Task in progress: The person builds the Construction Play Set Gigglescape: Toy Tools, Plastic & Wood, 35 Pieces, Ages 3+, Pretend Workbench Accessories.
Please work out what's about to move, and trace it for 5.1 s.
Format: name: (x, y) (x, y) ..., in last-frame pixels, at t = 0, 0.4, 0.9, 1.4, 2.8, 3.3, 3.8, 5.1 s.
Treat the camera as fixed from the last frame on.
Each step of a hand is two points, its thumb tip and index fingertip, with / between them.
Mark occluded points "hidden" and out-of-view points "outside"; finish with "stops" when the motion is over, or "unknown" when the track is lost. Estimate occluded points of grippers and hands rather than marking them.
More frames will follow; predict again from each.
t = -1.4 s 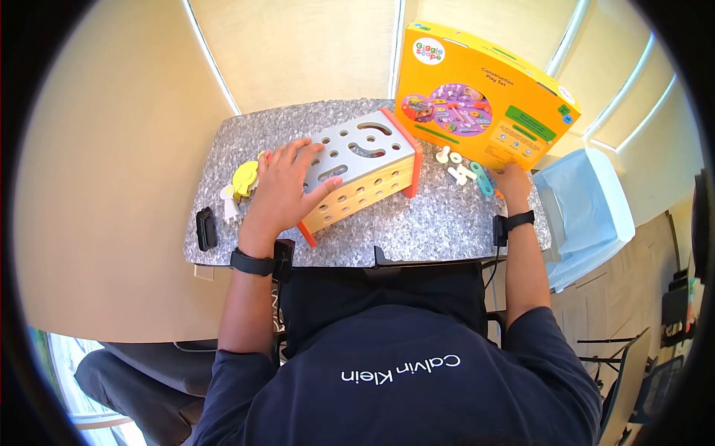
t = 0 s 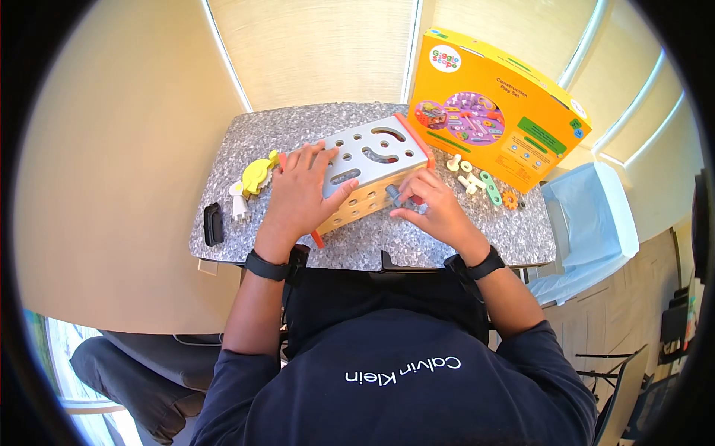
wooden toy toolbox workbench with red ends: (360, 175) (359, 176) (355, 175) (354, 175) (357, 173) (355, 163) (379, 157) (380, 174)
gray toy nut: (522, 204) (522, 204) (522, 204) hidden (525, 200) (523, 191) (449, 179) (358, 149)
left hand: (350, 179)/(332, 146) (351, 180)/(330, 148) (400, 202)/(400, 156) (386, 188)/(401, 155) (389, 185)/(400, 156) (377, 181)/(393, 143) (369, 146)/(334, 96) (343, 140)/(347, 125)
right hand: (395, 213)/(407, 198) (389, 202)/(404, 186) (455, 233)/(464, 218) (508, 207)/(509, 191) (520, 208)/(523, 197) (519, 189)/(524, 188) (451, 186)/(450, 173) (360, 153)/(355, 156)

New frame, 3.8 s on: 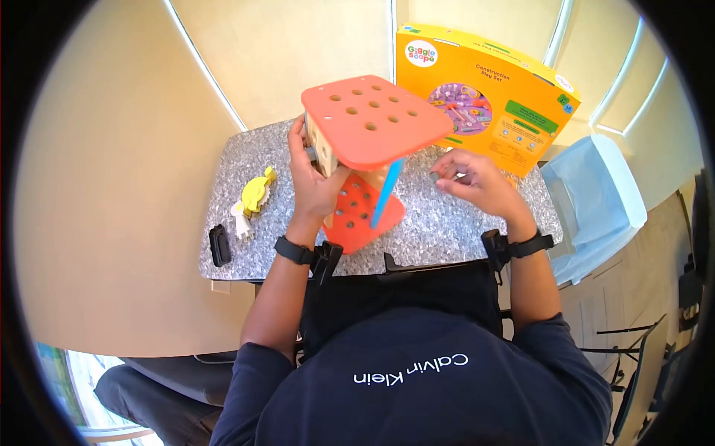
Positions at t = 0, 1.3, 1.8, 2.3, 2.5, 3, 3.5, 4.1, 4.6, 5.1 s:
wooden toy toolbox workbench with red ends: (366, 162) (371, 177) (372, 179) (374, 178) (373, 178) (372, 177) (374, 177) stops
gray toy nut: (436, 175) (340, 157) (338, 160) (336, 162) (335, 162) (335, 162) (336, 163) (338, 166) stops
left hand: (353, 154)/(312, 109) (328, 150)/(332, 134) (327, 151)/(331, 130) (322, 147)/(339, 134) (319, 146)/(333, 131) (313, 145)/(339, 136) (320, 145)/(330, 127) (316, 150)/(335, 132) (325, 155)/(337, 133) (323, 157)/(333, 136)
right hand: (441, 182)/(438, 169) (348, 160)/(344, 163) (352, 153)/(354, 169) (344, 145)/(358, 177) (350, 143)/(361, 178) (344, 149)/(352, 164) (350, 149)/(350, 152) (345, 157)/(347, 162) (344, 151)/(347, 165) (347, 156)/(351, 167)

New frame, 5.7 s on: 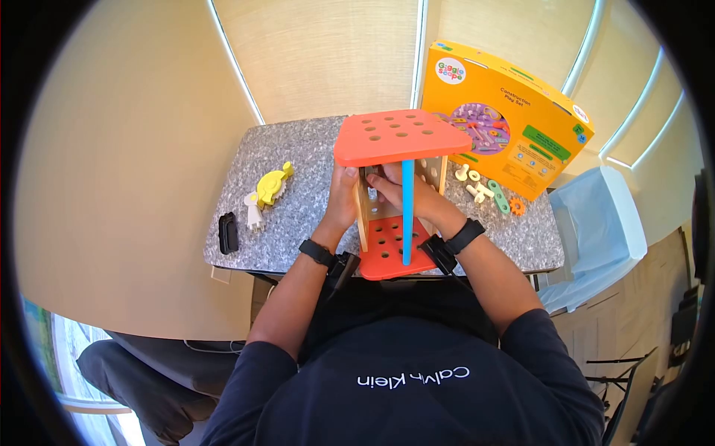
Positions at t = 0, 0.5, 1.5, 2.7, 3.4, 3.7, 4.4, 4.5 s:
left hand: (351, 157)/(364, 141) (349, 159)/(367, 141) (347, 163)/(377, 162) (349, 162)/(370, 153) (350, 163)/(372, 153) (349, 162)/(370, 151) (348, 163)/(363, 144) (349, 164)/(369, 147)
right hand: (367, 169)/(367, 164) (366, 173)/(369, 172) (367, 171)/(366, 183) (369, 164)/(370, 182) (363, 164)/(367, 183) (364, 165)/(364, 177) (362, 174)/(357, 161) (363, 173)/(357, 164)

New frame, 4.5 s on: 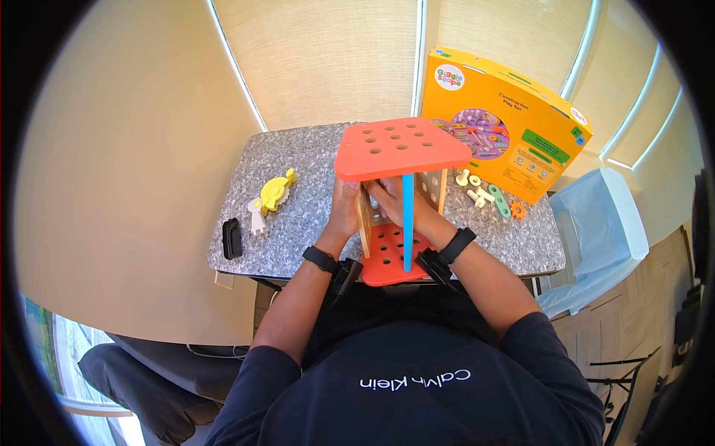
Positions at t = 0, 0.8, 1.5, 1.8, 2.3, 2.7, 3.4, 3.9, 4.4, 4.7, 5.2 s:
wooden toy toolbox workbench with red ends: (399, 196) (385, 185) (354, 168) (361, 177) (369, 181) stops
gray toy bolt: hidden hidden (352, 174) (365, 180) (385, 188) (399, 195) stops
orange toy gear: (517, 210) (517, 210) (517, 210) hidden hidden hidden hidden hidden (514, 198) (510, 193) hidden
left hand: (351, 171)/(371, 154) (358, 174)/(337, 133) (378, 185)/(358, 133) (399, 198)/(393, 151) (409, 205)/(415, 166) (357, 214)/(345, 149) (366, 207)/(344, 150) stops
right hand: (365, 179)/(359, 170) (405, 182)/(395, 190) (439, 207)/(442, 208) (497, 182)/(502, 185) (505, 197)/(497, 186) (509, 200)/(503, 189) (498, 190)/(495, 180) (503, 188)/(494, 176) (513, 204)/(513, 190) (510, 197)/(508, 183) (500, 190)/(497, 175)

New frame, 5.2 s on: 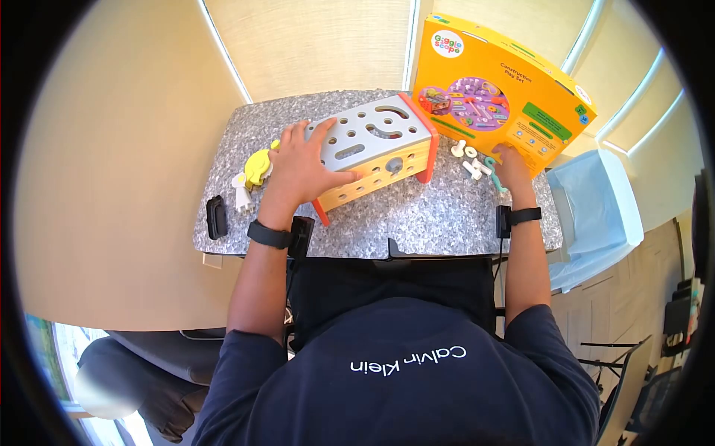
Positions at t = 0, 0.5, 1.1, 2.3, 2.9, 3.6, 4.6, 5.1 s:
orange toy gear: hidden hidden hidden (519, 182) (409, 179) (361, 168) (364, 175) (364, 174)
white toy bolt: (481, 167) (478, 163) (494, 158) hidden (444, 186) (429, 202) (366, 194) (363, 184)
left hand: (356, 175)/(332, 118) (356, 176)/(331, 119) (355, 176)/(331, 118) (359, 174)/(331, 119) (405, 175)/(396, 167) (361, 171)/(354, 158) (356, 175)/(349, 151) (355, 175)/(350, 151)
right hand: (497, 163)/(494, 148) (485, 166)/(471, 154) (493, 160)/(493, 147) (515, 183)/(530, 180) (422, 197)/(422, 160) (420, 212)/(406, 193) (368, 211)/(367, 215) (376, 202)/(367, 203)

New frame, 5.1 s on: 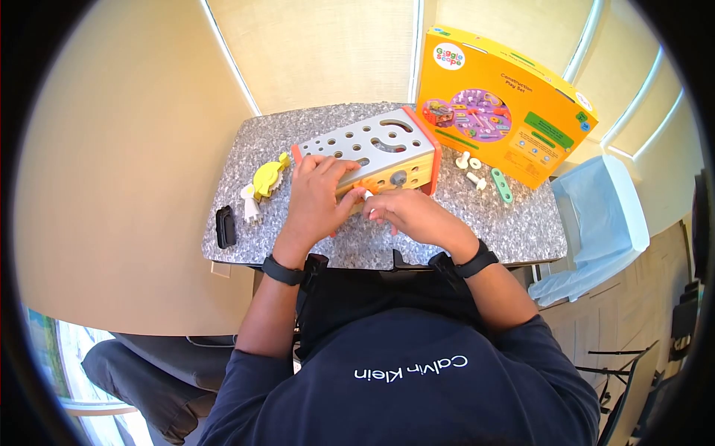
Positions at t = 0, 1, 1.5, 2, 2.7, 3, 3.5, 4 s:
right hand: (381, 214)/(371, 215) (368, 206)/(373, 146) stops

